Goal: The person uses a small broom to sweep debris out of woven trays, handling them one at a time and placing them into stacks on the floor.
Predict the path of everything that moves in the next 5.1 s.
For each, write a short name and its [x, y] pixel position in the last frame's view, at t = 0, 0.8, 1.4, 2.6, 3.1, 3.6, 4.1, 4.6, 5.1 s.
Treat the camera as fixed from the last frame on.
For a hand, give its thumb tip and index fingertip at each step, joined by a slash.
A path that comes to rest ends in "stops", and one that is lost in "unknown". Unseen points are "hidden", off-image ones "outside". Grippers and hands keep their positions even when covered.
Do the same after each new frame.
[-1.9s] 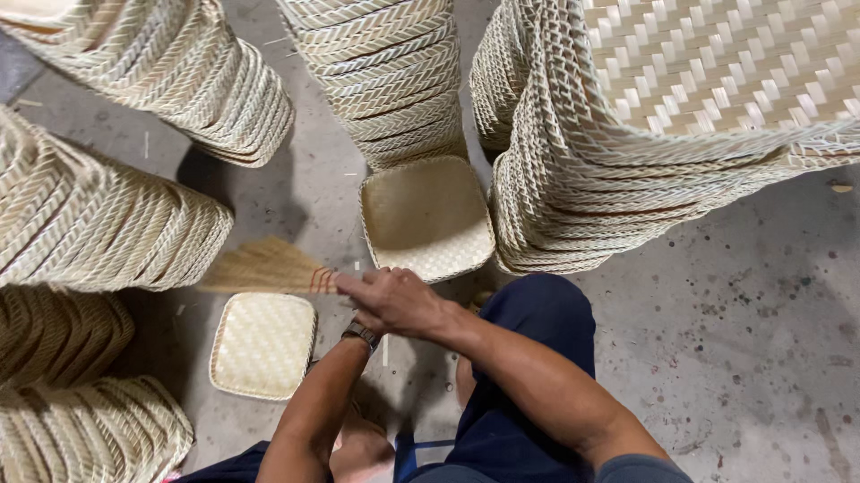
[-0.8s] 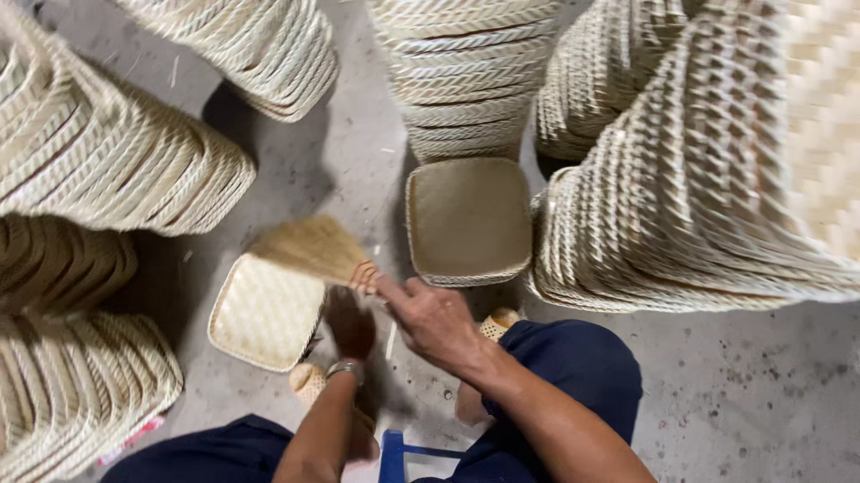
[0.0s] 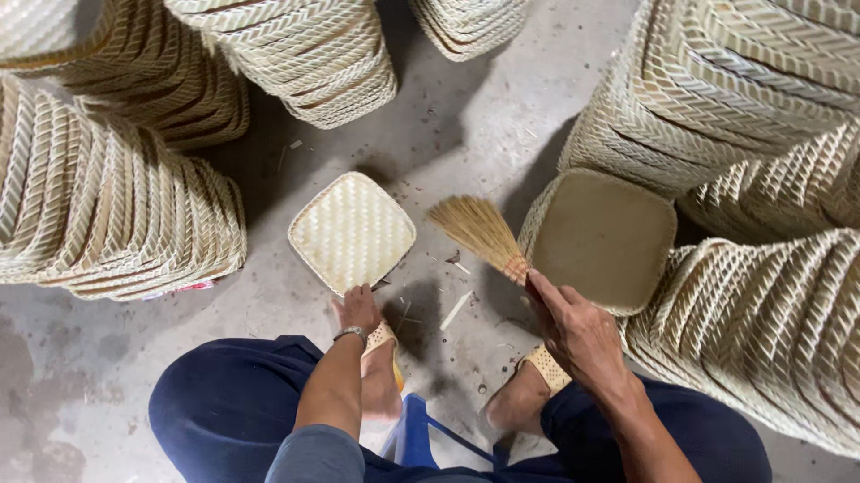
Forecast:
small straw hand broom: [490, 241] [475, 231] [471, 231] [326, 374] [618, 256] [667, 276] [467, 310] [462, 330] [477, 358]
square woven bamboo tray: [352, 233] [347, 219] [356, 253] [328, 345] outside outside outside outside [324, 463]
left hand: [370, 304]/[366, 286] [374, 282]/[375, 277] [353, 245]/[355, 241] [316, 304]/[325, 286] [405, 404]/[418, 385] [318, 366]/[300, 328] [301, 354]/[286, 304] [225, 382]/[207, 323] [250, 353]/[240, 301]
right hand: [534, 307]/[533, 272] [519, 281]/[517, 254] [516, 295]/[511, 266] [451, 459]/[426, 419] [545, 349]/[552, 335] [563, 363]/[584, 356] [492, 394]/[497, 360] [521, 393]/[516, 374] [507, 418]/[499, 394]

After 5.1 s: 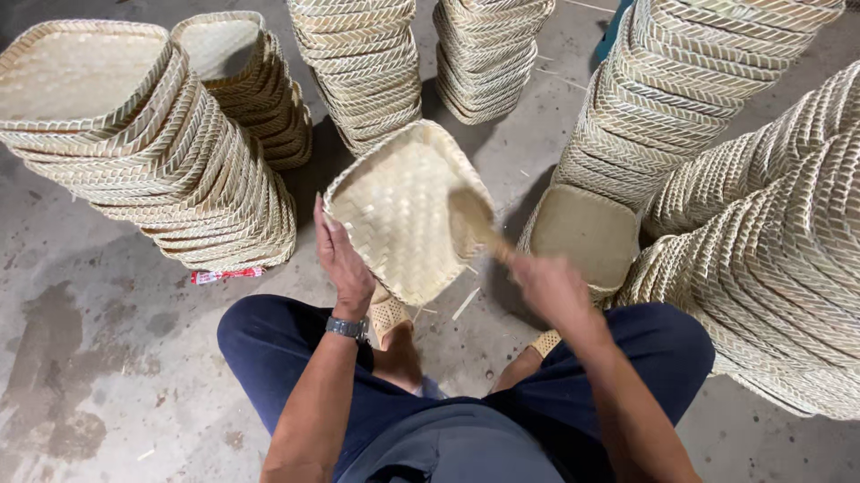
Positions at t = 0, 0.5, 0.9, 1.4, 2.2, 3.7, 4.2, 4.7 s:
small straw hand broom: [484, 231] [448, 276] [561, 170] [511, 213] [455, 225] [465, 194] [554, 190] [589, 183]
square woven bamboo tray: [408, 212] [419, 214] [448, 251] [462, 246] [457, 234] [426, 205] [458, 221] [496, 251]
left hand: [333, 219]/[324, 197] [346, 221]/[335, 200] [361, 221]/[370, 208] [457, 260]/[457, 247] [400, 226]/[404, 210] [404, 231]/[405, 217] [453, 308]/[472, 288] [411, 266]/[410, 258]
right hand: [503, 272]/[497, 260] [490, 298]/[485, 290] [535, 245]/[540, 239] [480, 285]/[493, 273] [509, 289]/[503, 274] [526, 268]/[509, 261] [518, 259]/[528, 255] [553, 259]/[571, 258]

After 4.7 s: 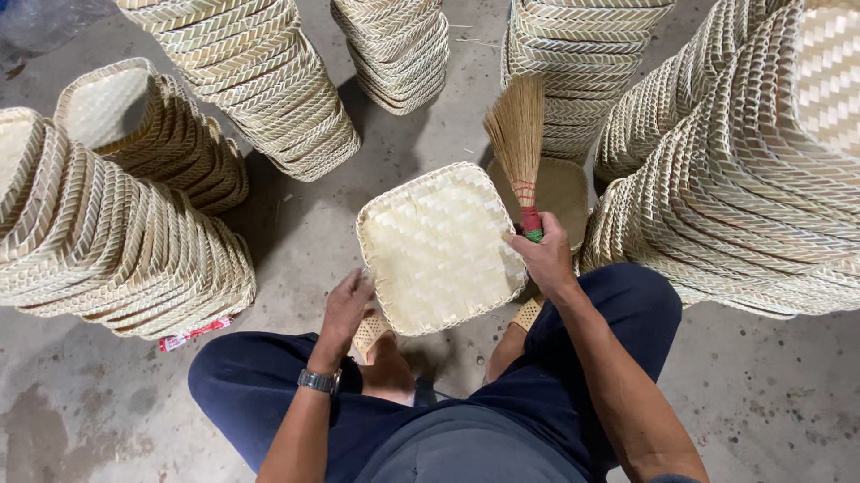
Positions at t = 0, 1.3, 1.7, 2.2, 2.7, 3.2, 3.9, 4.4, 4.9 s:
small straw hand broom: [521, 150] [486, 159] [443, 152] [456, 147] [449, 152] [448, 168] [396, 202] [437, 180] [406, 194]
square woven bamboo tray: [441, 248] [456, 199] [525, 179] [532, 189] [525, 196] [525, 211] stops
left hand: [370, 280]/[369, 270] [403, 246]/[403, 225] [462, 208]/[460, 206] [463, 210]/[470, 201] [458, 212]/[460, 204] [429, 297]/[422, 292] [353, 303]/[346, 301] [369, 300]/[364, 296] [425, 312]/[429, 300]
right hand: [506, 235]/[524, 229] [512, 226]/[522, 195] [490, 229]/[498, 191] [497, 226]/[508, 190] [491, 231]/[501, 192] [488, 236]/[496, 212] [440, 229]/[443, 214] [485, 230]/[472, 197] [456, 219]/[440, 202]

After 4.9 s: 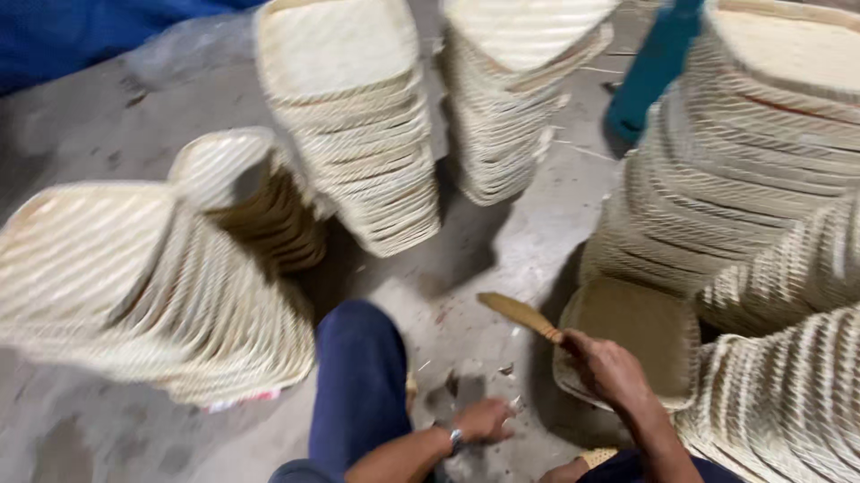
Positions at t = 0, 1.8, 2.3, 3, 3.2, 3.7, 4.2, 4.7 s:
small straw hand broom: [524, 317] [536, 379] [543, 356] [569, 336] [566, 344] [672, 228] [575, 228] [682, 227]
square woven bamboo tray: [524, 19] [524, 19] [524, 19] outside outside [536, 245] [531, 236] [539, 249]
left hand: [514, 432]/[516, 415] [254, 241]/[224, 225] [490, 113]/[487, 111] [521, 58]/[525, 56] [529, 52]/[521, 48] [478, 227]/[486, 230] [478, 232]/[491, 233] [477, 244]/[489, 243]
right hand: [581, 358]/[562, 334] [587, 403]/[577, 392] [587, 387]/[577, 373] [625, 390]/[622, 355] [610, 389]/[609, 378] [695, 349]/[719, 320] [603, 345]/[612, 324] [675, 316]/[677, 300]

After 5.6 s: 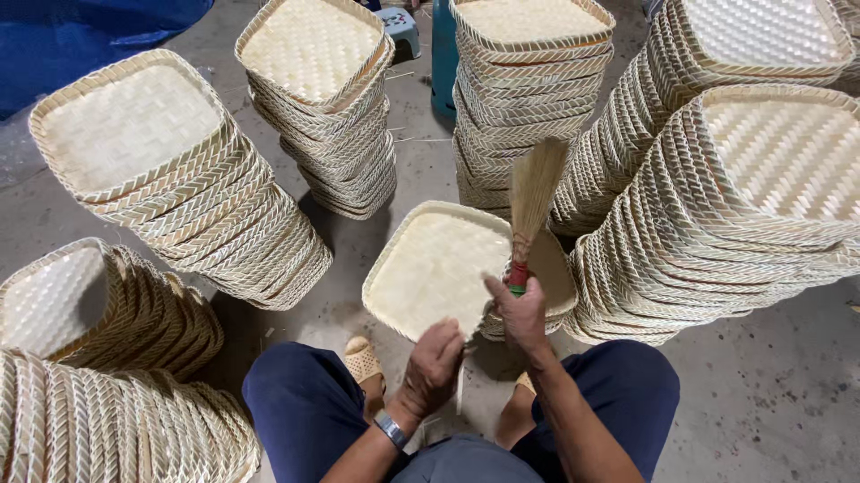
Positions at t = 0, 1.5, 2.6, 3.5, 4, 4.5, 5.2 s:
small straw hand broom: [531, 208] [474, 268] [518, 205] [421, 203] [524, 225] [504, 219] [467, 242]
square woven bamboo tray: [441, 272] [406, 266] [412, 262] [403, 247] [386, 237] [465, 274] [510, 256]
left hand: [463, 347]/[461, 329] [356, 269]/[355, 249] [339, 305]/[336, 283] [328, 271]/[332, 251] [304, 274]/[307, 256] [400, 291]/[410, 283] [460, 291]/[472, 293]
right hand: [494, 274]/[502, 278] [519, 282]/[506, 273] [490, 274]/[505, 263] [455, 284]/[445, 258] [538, 281]/[548, 256] [528, 273]/[530, 254] [499, 293]/[505, 271]

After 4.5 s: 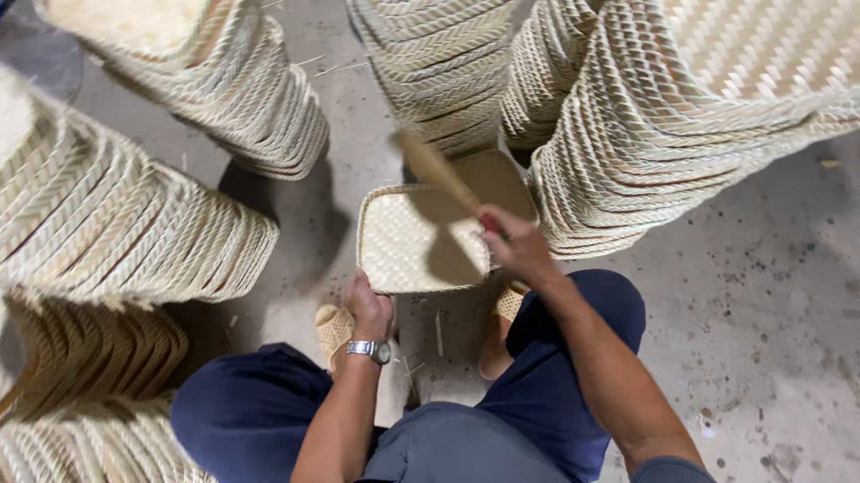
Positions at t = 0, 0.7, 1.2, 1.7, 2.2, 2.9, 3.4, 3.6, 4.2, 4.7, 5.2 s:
small straw hand broom: [443, 177] [406, 212] [404, 222] [402, 230] [398, 231] [418, 246] [429, 257] [434, 258] [429, 263] [402, 104] [471, 143]
square woven bamboo tray: [423, 239] [469, 208] [469, 209] [479, 217] [468, 209] [494, 225] stops
square woven bamboo tray: outside outside outside outside outside outside outside outside outside [141, 208] [347, 251]
left hand: [359, 269]/[369, 258] [426, 253]/[439, 252] [432, 264]/[446, 265] [413, 262]/[426, 262] [431, 260]/[443, 260] [1, 247]/outside outside outside outside/[0, 188] [272, 311]/[258, 277] [223, 305]/[160, 291]
right hand: [480, 233]/[479, 211] [453, 261]/[456, 235] [447, 267]/[453, 245] [447, 273]/[454, 255] [445, 273]/[449, 252] [464, 281]/[463, 255] [473, 285]/[472, 262] [477, 287]/[477, 265] [469, 291]/[471, 269] [388, 211]/[386, 201] [446, 244]/[455, 237]

